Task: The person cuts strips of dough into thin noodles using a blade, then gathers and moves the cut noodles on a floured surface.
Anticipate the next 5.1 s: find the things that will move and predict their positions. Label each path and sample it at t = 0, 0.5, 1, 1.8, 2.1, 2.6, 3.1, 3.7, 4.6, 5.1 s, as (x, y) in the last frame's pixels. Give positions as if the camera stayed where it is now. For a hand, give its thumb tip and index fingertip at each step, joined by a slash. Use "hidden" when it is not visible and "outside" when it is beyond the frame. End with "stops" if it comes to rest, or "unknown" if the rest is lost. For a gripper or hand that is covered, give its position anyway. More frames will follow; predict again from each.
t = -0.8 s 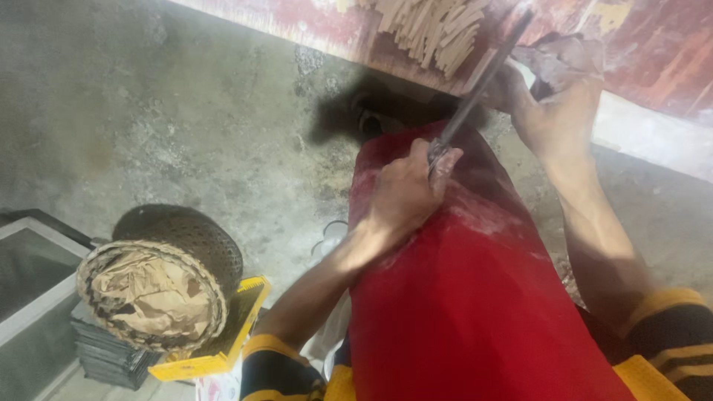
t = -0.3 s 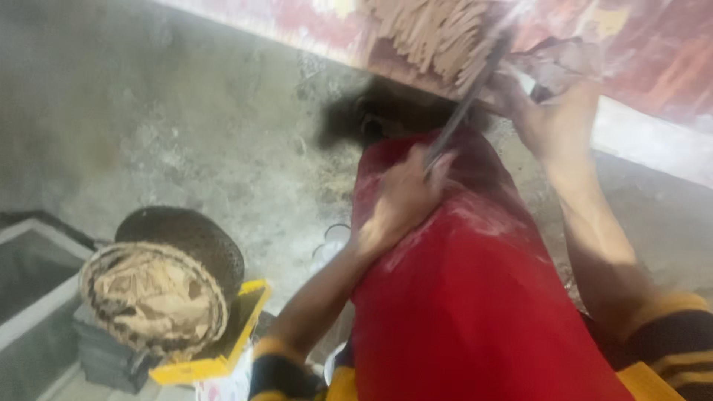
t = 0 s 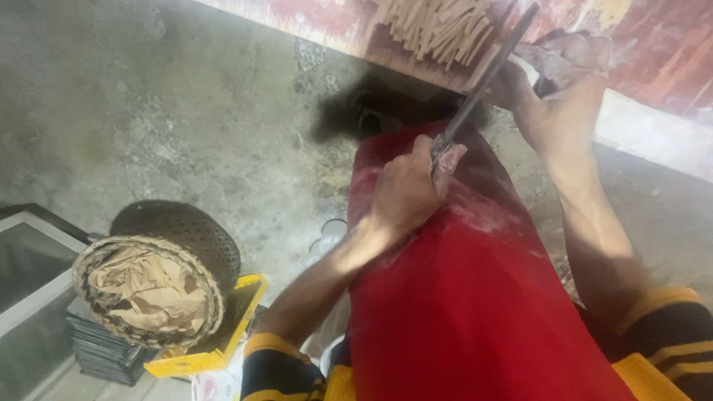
long metal knife: (483, 82) (483, 84) (484, 85) (259, 41) outside outside stops
pile of cut dough noodles: (435, 27) (435, 27) (435, 27) outside outside outside outside outside outside outside
left hand: (447, 157)/(431, 167) (460, 135)/(434, 138) (457, 149)/(435, 159) (310, 18)/(287, 12) outside (374, 23)/(352, 28) outside outside outside outside
right hand: (509, 70)/(512, 50) (509, 71)/(513, 51) (519, 71)/(510, 46) (499, 73)/(541, 24) (454, 91)/(524, 13) (380, 41)/outside outside outside outside outside

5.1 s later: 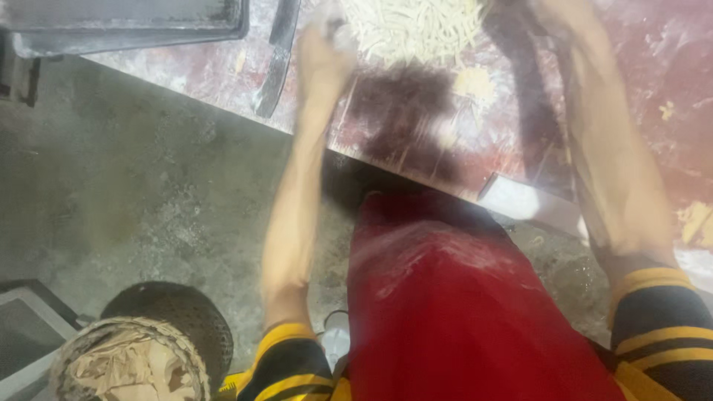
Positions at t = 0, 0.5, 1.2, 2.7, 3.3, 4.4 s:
long metal knife: (281, 50) (328, 55) (497, 130) (488, 128) (487, 132) (491, 127)
left hand: (341, 40)/(344, 18) (339, 55)/(316, 60) (481, 183)/(466, 187) (481, 178)/(465, 191) (475, 191)/(458, 198) (486, 174)/(470, 181)
right hand: (511, 1)/outside (600, 86)/(599, 70) (520, 138)/(523, 129) (504, 127)/(511, 122) (505, 130)/(510, 124) (507, 134)/(512, 130)

